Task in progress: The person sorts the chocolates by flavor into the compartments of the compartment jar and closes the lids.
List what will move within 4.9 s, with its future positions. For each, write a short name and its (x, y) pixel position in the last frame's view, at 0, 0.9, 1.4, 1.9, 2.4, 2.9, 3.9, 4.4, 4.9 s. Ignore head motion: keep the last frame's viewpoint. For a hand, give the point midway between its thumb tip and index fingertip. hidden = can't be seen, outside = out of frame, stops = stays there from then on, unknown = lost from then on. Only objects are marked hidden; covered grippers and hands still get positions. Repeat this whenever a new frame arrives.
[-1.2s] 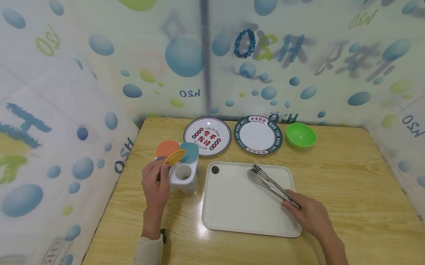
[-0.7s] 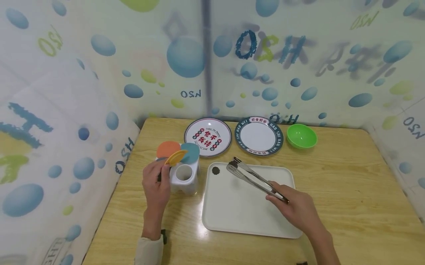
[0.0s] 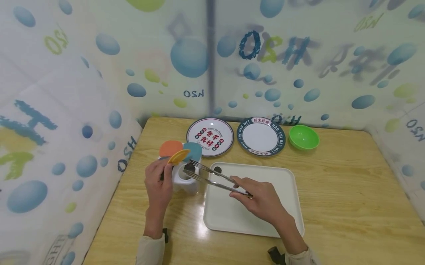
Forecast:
metal tongs: (216, 179) (238, 177) (239, 180) (238, 180) (244, 174) (222, 176) (264, 170) (320, 187) (342, 199)
dark round chocolate: (218, 170) (218, 170) (218, 170) (218, 171) (219, 161) (192, 164) hidden hidden hidden
right hand: (227, 188) (244, 185) (244, 187) (244, 189) (250, 184) (231, 186) (266, 183) (320, 199) (342, 209)

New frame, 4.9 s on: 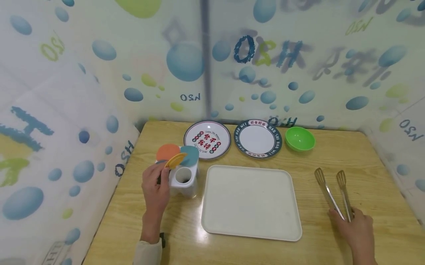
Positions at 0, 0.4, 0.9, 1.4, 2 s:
metal tongs: (337, 199) (335, 203) (339, 208) stops
yellow jar lid: (175, 160) (176, 160) (177, 161) (185, 175) (183, 177)
left hand: (165, 167) (165, 166) (166, 166) (170, 168) (172, 171)
right hand: (338, 209) (336, 211) (305, 189) (216, 175) (185, 164)

